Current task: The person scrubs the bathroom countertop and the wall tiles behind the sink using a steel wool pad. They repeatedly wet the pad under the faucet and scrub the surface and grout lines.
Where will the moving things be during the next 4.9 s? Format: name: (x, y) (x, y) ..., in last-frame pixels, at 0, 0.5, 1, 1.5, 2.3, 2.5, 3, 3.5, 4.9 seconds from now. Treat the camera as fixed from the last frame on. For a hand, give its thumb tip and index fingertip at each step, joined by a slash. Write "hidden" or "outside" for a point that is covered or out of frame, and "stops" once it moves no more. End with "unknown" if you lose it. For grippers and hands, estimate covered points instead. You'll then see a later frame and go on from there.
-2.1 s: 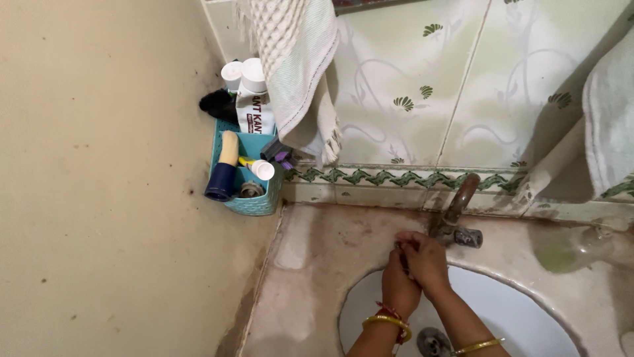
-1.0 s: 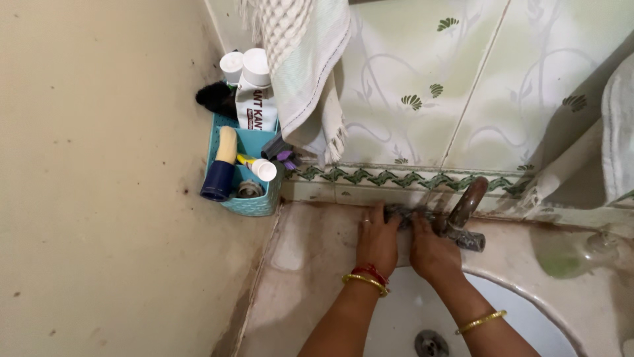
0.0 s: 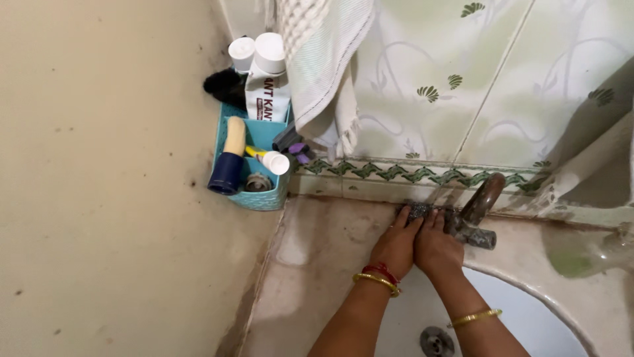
steel wool pad: (422, 211) (415, 212) (408, 217) (417, 214) (410, 221) (409, 212) (411, 213) (413, 218) (413, 196)
left hand: (410, 245)/(421, 217) (398, 243)/(403, 225) (392, 254)/(398, 225) (396, 254)/(407, 225) (386, 256)/(391, 223) (387, 255)/(392, 223) (383, 259)/(389, 226) (381, 258)/(386, 220) (413, 221)/(395, 219)
right hand: (427, 235)/(438, 207) (421, 248)/(424, 214) (430, 254)/(427, 218) (417, 228)/(455, 212) (424, 247)/(430, 229) (425, 239)/(434, 214) (422, 230)/(436, 208) (425, 234)/(431, 207) (412, 188)/(424, 159)

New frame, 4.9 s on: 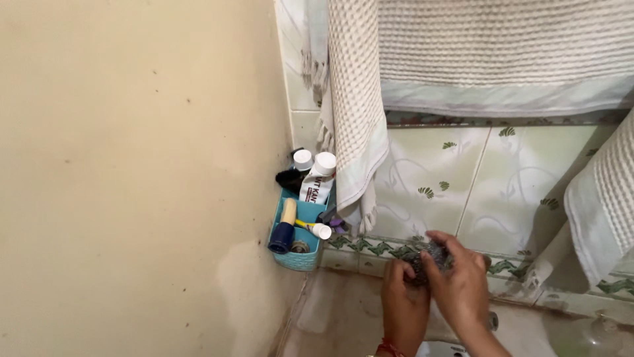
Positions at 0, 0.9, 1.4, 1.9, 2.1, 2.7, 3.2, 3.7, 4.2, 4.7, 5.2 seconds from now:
steel wool pad: (426, 260) (441, 207) (462, 188) (474, 154) (472, 216) (487, 198) (562, 147) (504, 202) (438, 202) (439, 147) (404, 202)
left hand: (426, 279)/(413, 276) (427, 286)/(421, 280) (430, 288)/(427, 283) (425, 286)/(420, 280) (423, 289)/(419, 283) (473, 279)/(465, 268) (483, 281)/(475, 273) (483, 281)/(471, 273) (450, 290)/(436, 279) (416, 282)/(409, 272) (389, 281)/(381, 269)
right hand: (425, 254)/(433, 234) (463, 225)/(441, 211) (472, 207)/(431, 188) (461, 194)/(437, 165) (476, 253)/(441, 234) (482, 230)/(457, 203) (520, 198)/(542, 160) (490, 244)/(477, 209) (431, 238)/(399, 218) (405, 192)/(401, 147) (371, 239)/(377, 210)

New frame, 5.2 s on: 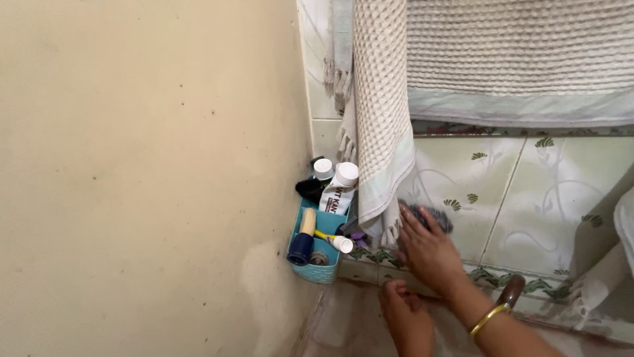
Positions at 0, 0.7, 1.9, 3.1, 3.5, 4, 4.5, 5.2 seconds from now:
steel wool pad: (430, 217) (443, 232) (457, 247) (413, 246) (419, 236) (424, 201) (470, 176) (417, 258)
left hand: (413, 299)/(405, 286) (397, 301)/(388, 293) (413, 329)/(406, 313) (402, 334)/(394, 317) (401, 340)/(392, 321) (397, 347)/(391, 332) (395, 338)/(390, 327) (389, 339)/(386, 328)
right hand: (395, 254)/(401, 225) (401, 255)/(433, 230) (421, 269)/(449, 250) (401, 284)/(404, 250) (401, 272)/(411, 236) (395, 238)/(414, 200) (414, 195)/(456, 173) (390, 284)/(387, 254)

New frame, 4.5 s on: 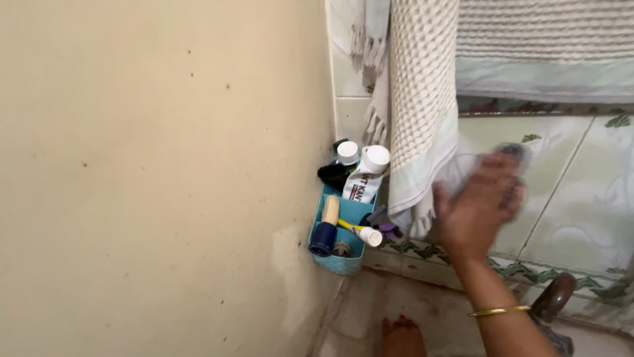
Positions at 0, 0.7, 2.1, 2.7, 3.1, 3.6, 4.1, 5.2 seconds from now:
steel wool pad: (510, 159) (440, 250) (481, 274) (452, 247) (435, 243) (441, 257) (431, 250) (465, 263)
left hand: (414, 332)/(409, 320) (409, 333)/(406, 321) (404, 339)/(404, 329) (405, 338)/(405, 330) (411, 355)/(400, 329) (406, 340)/(405, 329) stops
right hand: (443, 181)/(492, 156) (411, 276)/(407, 245) (432, 273)/(476, 256) (415, 281)/(439, 251) (413, 286)/(435, 254) (408, 282)/(429, 248) (401, 281)/(427, 248) (415, 272)/(453, 255)

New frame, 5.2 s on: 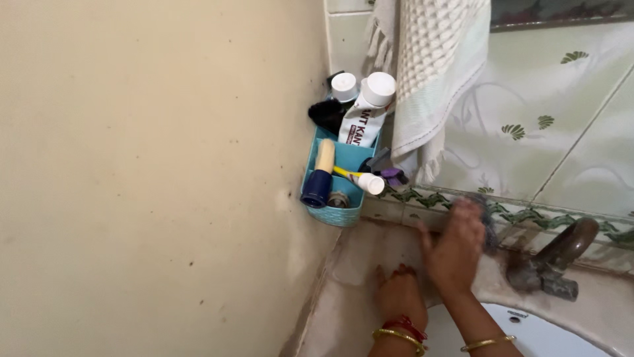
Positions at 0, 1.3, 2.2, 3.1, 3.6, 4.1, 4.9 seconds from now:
steel wool pad: (480, 216) (411, 197) (440, 224) (372, 276) (368, 262) hidden hidden
left hand: (408, 293)/(410, 286) (406, 296)/(405, 280) (408, 292)/(409, 277) (393, 321)/(347, 262) (361, 287)/(350, 275) (368, 309)/(337, 267) (358, 302)/(330, 263)
right hand: (423, 226)/(466, 207) (393, 230)/(388, 198) (439, 252)/(426, 237) (383, 290)/(372, 272) (377, 282)/(369, 260) (365, 244)/(359, 226) (350, 299)/(338, 286)

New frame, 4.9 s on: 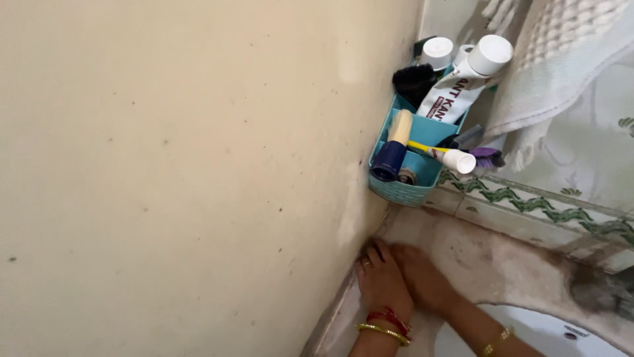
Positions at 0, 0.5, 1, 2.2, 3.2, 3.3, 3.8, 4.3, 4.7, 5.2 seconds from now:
steel wool pad: hidden (444, 244) (470, 260) (570, 308) (452, 326) (442, 314) (423, 326) (368, 302) (368, 285) (370, 234)
left hand: (397, 282)/(374, 238) (420, 299)/(405, 263) (420, 299)/(406, 264) (429, 315)/(414, 275) (414, 302)/(407, 284) (423, 303)/(420, 293) (408, 315)/(404, 302) (371, 333)/(357, 306) (351, 330)/(353, 315) (355, 339)/(347, 314)
right hand: (389, 277)/(377, 263) (456, 274)/(450, 253) (488, 290)/(482, 265) (583, 352)/(566, 312) (453, 325)/(444, 296) (456, 315)/(445, 288) (430, 322)/(419, 294) (399, 323)/(386, 312) (394, 301)/(383, 288) (382, 260)/(366, 243)

